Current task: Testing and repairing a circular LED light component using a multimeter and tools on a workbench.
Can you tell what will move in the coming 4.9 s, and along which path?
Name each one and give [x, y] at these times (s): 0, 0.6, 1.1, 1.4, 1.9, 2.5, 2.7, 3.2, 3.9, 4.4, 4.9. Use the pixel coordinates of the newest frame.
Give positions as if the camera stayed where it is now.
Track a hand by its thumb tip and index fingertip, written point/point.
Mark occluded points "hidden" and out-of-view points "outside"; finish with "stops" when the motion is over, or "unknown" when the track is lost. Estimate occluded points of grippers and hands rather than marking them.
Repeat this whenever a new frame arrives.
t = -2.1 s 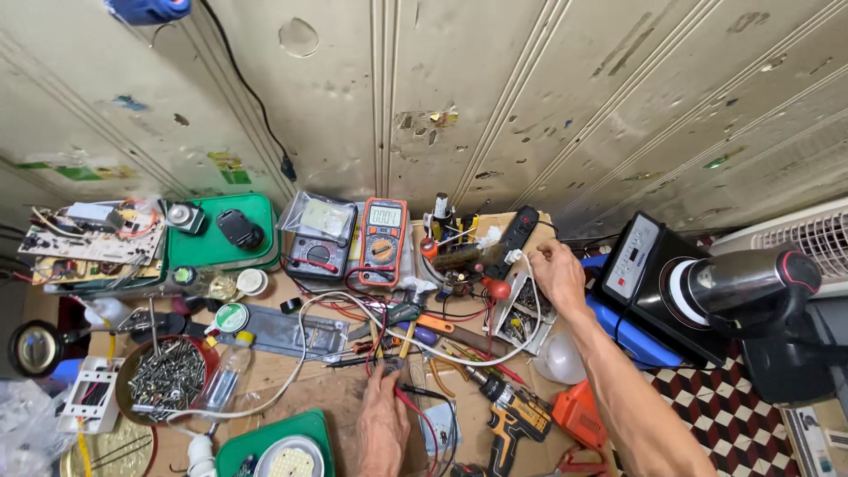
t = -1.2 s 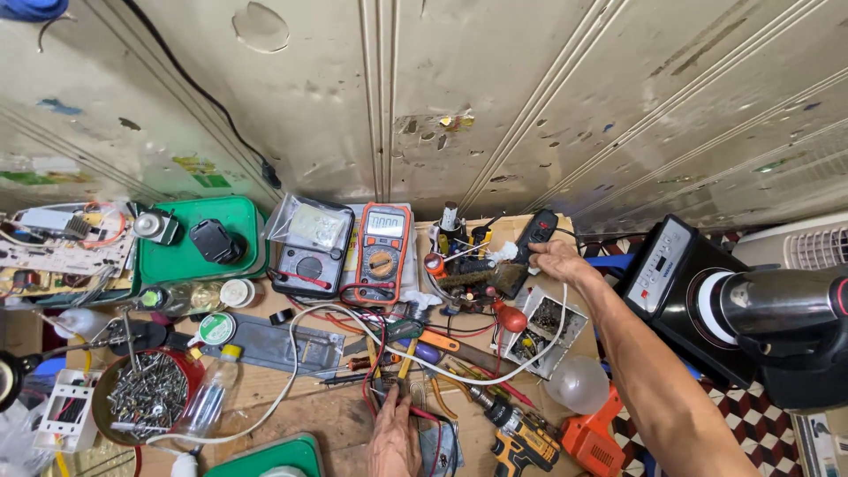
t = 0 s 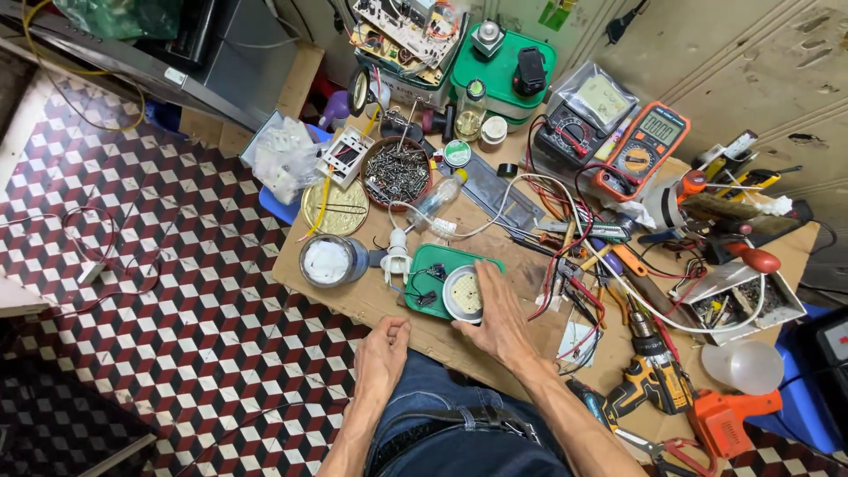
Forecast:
round white LED bulb housing: [468, 293] [481, 290] [460, 263] [461, 262] [535, 277] [563, 310] [556, 309] [538, 307] [529, 310] [523, 311] [533, 311]
white lamp socket with cord: [396, 256] [397, 261] [403, 252] [394, 258] [407, 283] [464, 302] [463, 304] [454, 287] [414, 290] stops
left hand: [407, 325]/[403, 322] [398, 294]/[395, 276] [418, 279]/[419, 266] [398, 282]/[397, 274] [434, 304]/[428, 296] [481, 315]/[477, 304] [482, 314]/[478, 303] [473, 309]/[480, 279] [505, 321]/[499, 314] [499, 317]/[495, 317] [508, 310]/[508, 315]
right hand: [456, 328]/[482, 262] [474, 307]/[511, 259] [454, 272]/[482, 236] [459, 268]/[476, 239] [554, 284]/[536, 250] [606, 311]/[569, 285] [599, 310]/[558, 286] [579, 305]/[539, 283] [560, 309]/[529, 287] [551, 315]/[526, 294] [562, 312]/[532, 292]

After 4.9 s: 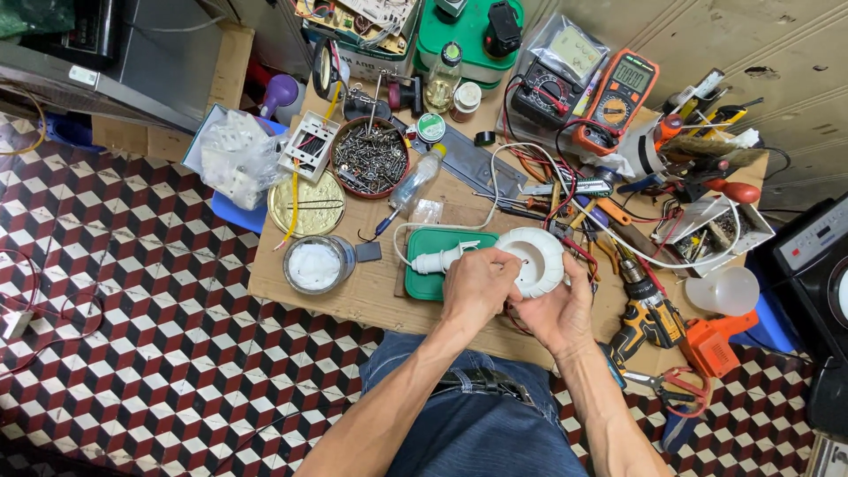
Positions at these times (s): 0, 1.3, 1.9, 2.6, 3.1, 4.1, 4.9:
round white LED bulb housing: [530, 261] [475, 271] [471, 275] [464, 272] [467, 265] [460, 265] [459, 267]
left hand: [517, 263]/[515, 268] [460, 283]/[468, 267] [458, 276]/[466, 263] [450, 274]/[458, 262] [438, 277]/[436, 249] [444, 272]/[436, 243] [445, 274]/[435, 246]
right hand: [569, 255]/[532, 241] [460, 310]/[503, 237] [453, 314]/[498, 236] [443, 314]/[490, 235] [446, 305]/[486, 235] [470, 273]/[472, 261] [469, 272]/[468, 261]

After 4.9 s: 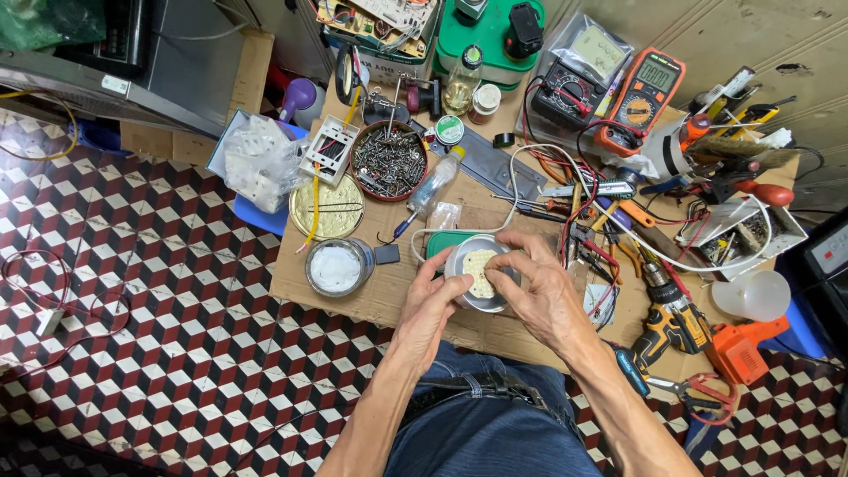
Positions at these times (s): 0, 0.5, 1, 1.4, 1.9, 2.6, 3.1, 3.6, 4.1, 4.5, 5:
round white LED bulb housing: [481, 273] [477, 277] [472, 259] [475, 272] [477, 278] [497, 269] [519, 281] [511, 281] stops
green utility knife: [603, 189] [603, 189] [609, 189] [613, 188] [617, 187] [633, 217] [708, 244] [597, 309] [580, 309] stops
left hand: [467, 280]/[457, 251] [465, 281]/[449, 251] [450, 281]/[447, 256] [479, 280]/[449, 255] [471, 289]/[451, 263] [489, 283]/[466, 255] [512, 295]/[487, 256] [500, 295]/[479, 262] [504, 293]/[479, 254] stops
right hand: [491, 279]/[490, 267] [490, 280]/[489, 269] [486, 248]/[480, 232] [488, 273]/[486, 261] [630, 185]/[630, 196] [651, 237]/[660, 225] [773, 249]/[684, 209] [578, 283]/[551, 256] [552, 299]/[526, 277] [549, 301]/[524, 278] [550, 293]/[524, 276]

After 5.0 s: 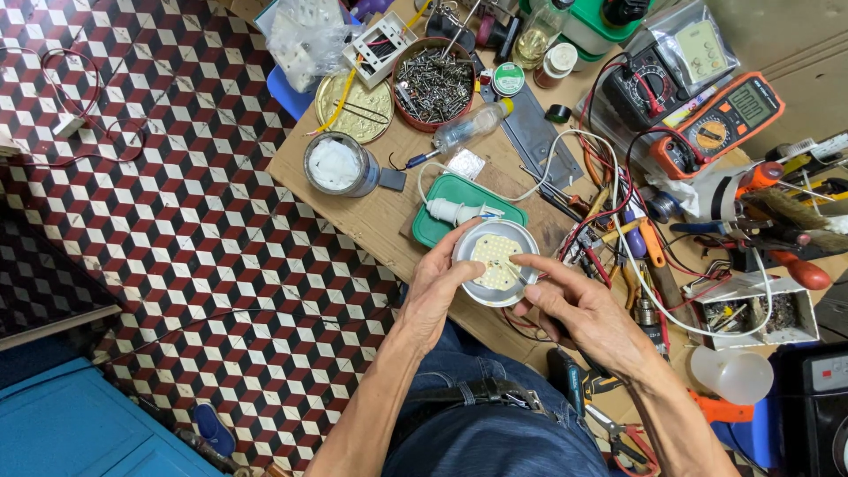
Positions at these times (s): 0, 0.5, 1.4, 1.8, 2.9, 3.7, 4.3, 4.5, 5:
round white LED bulb housing: [496, 262] [496, 263] [495, 263] [491, 258] [498, 265] [498, 268] [504, 271] [504, 272] [507, 277]
left hand: [481, 265]/[483, 222] [481, 269]/[482, 223] [479, 268]/[482, 221] [481, 268]/[473, 224] [487, 272]/[480, 229] [488, 272]/[481, 234] [492, 274]/[488, 237] stops
right hand: [533, 288]/[516, 262] [525, 295]/[513, 262] [524, 301]/[511, 266] [527, 294]/[514, 268] [520, 293]/[504, 269] [521, 298]/[504, 274] [528, 294]/[509, 277] stops

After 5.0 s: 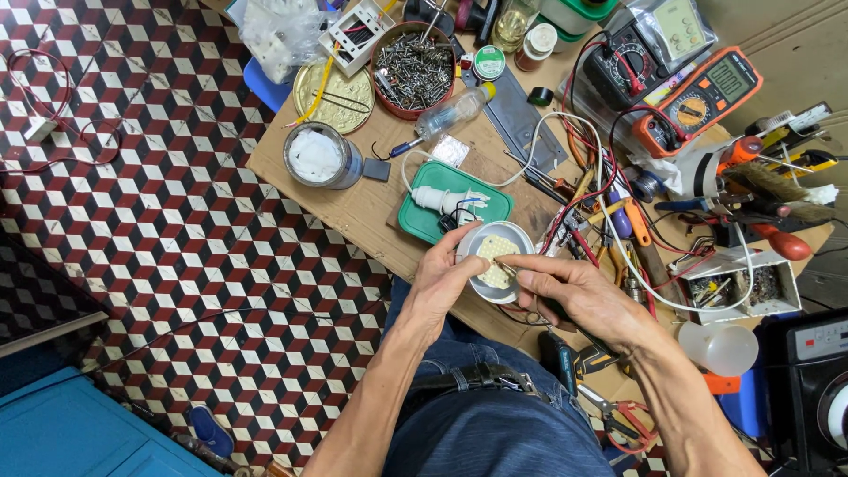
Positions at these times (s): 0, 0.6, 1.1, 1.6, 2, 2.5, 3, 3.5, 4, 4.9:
green utility knife: [551, 305] [555, 311] [553, 312] [566, 314] [560, 301] [559, 296] [556, 296] [555, 294] [560, 304] [523, 345]
right hand: [523, 278]/[501, 264] [522, 281]/[500, 266] [522, 285]/[499, 268] [532, 283]/[508, 262] [521, 267]/[520, 258] [526, 264]/[527, 246] [521, 260]/[520, 246] [518, 258]/[516, 250] [562, 259]/[539, 251] [507, 287]/[502, 258]

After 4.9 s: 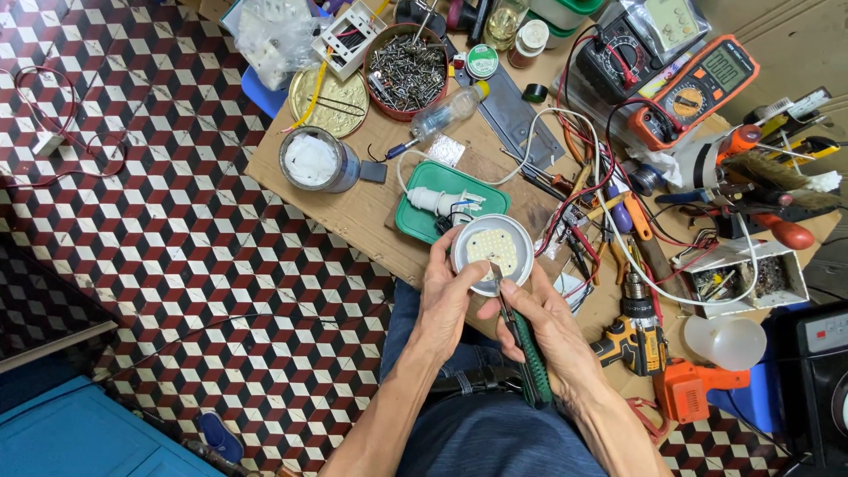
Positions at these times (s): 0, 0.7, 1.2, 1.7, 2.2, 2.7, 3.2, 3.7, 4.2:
green utility knife: [523, 341] [532, 341] [532, 341] [531, 339] [531, 337] [557, 320] stops
right hand: [505, 282]/[500, 254] [513, 283]/[502, 262] [513, 283]/[501, 261] [513, 282]/[501, 261] [521, 280]/[506, 263] [529, 276]/[521, 257] [517, 285]/[508, 264] stops

